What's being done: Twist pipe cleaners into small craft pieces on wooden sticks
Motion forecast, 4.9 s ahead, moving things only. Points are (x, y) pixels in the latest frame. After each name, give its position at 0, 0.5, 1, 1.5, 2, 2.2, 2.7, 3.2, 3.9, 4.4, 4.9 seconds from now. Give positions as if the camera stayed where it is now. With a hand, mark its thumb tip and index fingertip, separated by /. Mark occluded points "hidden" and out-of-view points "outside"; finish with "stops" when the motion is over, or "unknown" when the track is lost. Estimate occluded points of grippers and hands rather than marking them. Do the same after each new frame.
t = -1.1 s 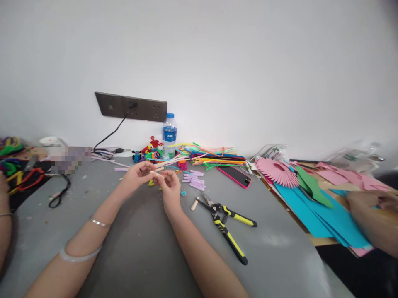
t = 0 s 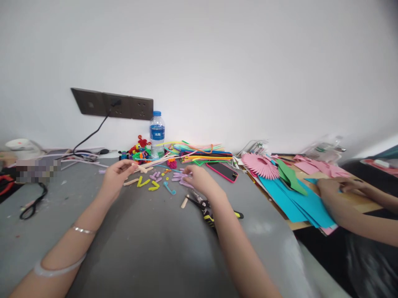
purple craft stick pieces: hidden hidden hidden hidden (195, 169) (186, 174) (141, 233) stops
right hand: (184, 179)/(183, 177) (193, 175)/(189, 175) (192, 179)/(189, 176) (196, 175)/(193, 175) (193, 174)/(188, 166) (184, 182)/(181, 174) (182, 176)/(176, 176) (185, 173)/(180, 169) (194, 173)/(188, 164) (193, 170)/(189, 165) (180, 166)/(183, 164)

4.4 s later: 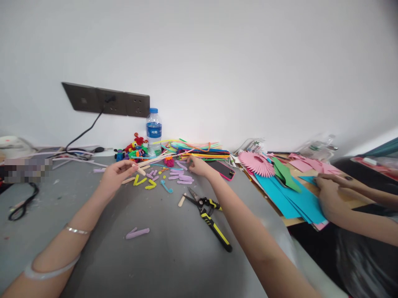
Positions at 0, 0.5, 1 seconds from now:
right hand: (191, 169)/(186, 163) (178, 164)/(181, 162) (191, 173)/(192, 172)

